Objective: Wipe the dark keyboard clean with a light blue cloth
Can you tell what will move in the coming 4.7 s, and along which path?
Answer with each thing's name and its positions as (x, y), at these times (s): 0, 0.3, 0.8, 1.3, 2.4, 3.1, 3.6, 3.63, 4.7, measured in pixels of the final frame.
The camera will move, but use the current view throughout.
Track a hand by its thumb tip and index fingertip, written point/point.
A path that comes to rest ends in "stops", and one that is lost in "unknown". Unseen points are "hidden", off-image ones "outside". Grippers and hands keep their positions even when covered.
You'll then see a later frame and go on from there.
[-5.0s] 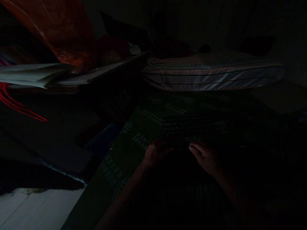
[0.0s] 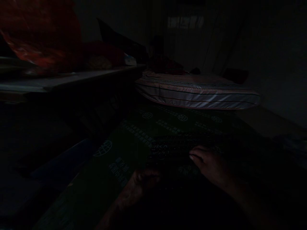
black keycap: hidden hidden (178, 133) (179, 133) (190, 183) (188, 186) (188, 186) (189, 186) hidden
right hand: (191, 155)/(187, 159) (185, 134)/(182, 136) (180, 134)/(177, 134) (180, 132)/(179, 135) (193, 186)/(188, 188) (192, 188)/(189, 192) (192, 188)/(188, 193) (192, 188)/(188, 193) (191, 197)/(188, 188)

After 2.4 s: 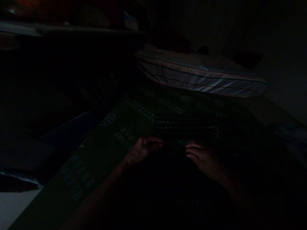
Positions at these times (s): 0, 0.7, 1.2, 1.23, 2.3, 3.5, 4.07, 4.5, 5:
right hand: (188, 154)/(184, 155) (187, 155)/(184, 158) (187, 155)/(183, 159) (187, 155)/(183, 159) (186, 161)/(184, 155) (187, 160)/(183, 156) (187, 159)/(183, 154) (189, 156)/(184, 153) (189, 156)/(184, 152)

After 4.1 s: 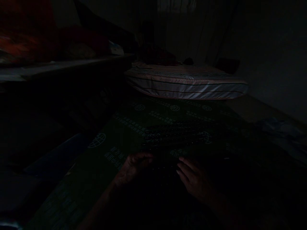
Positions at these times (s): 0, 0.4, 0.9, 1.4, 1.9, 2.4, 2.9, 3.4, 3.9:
black keycap: hidden hidden hidden hidden hidden hidden hidden (174, 123) (179, 127)
right hand: (180, 171)/(177, 167) (182, 169)/(177, 165) (182, 168)/(177, 165) (183, 168)/(178, 165) (183, 167)/(178, 165) (182, 133)/(177, 135) (176, 123)/(173, 124) (175, 124)/(173, 125) (180, 128)/(179, 129)

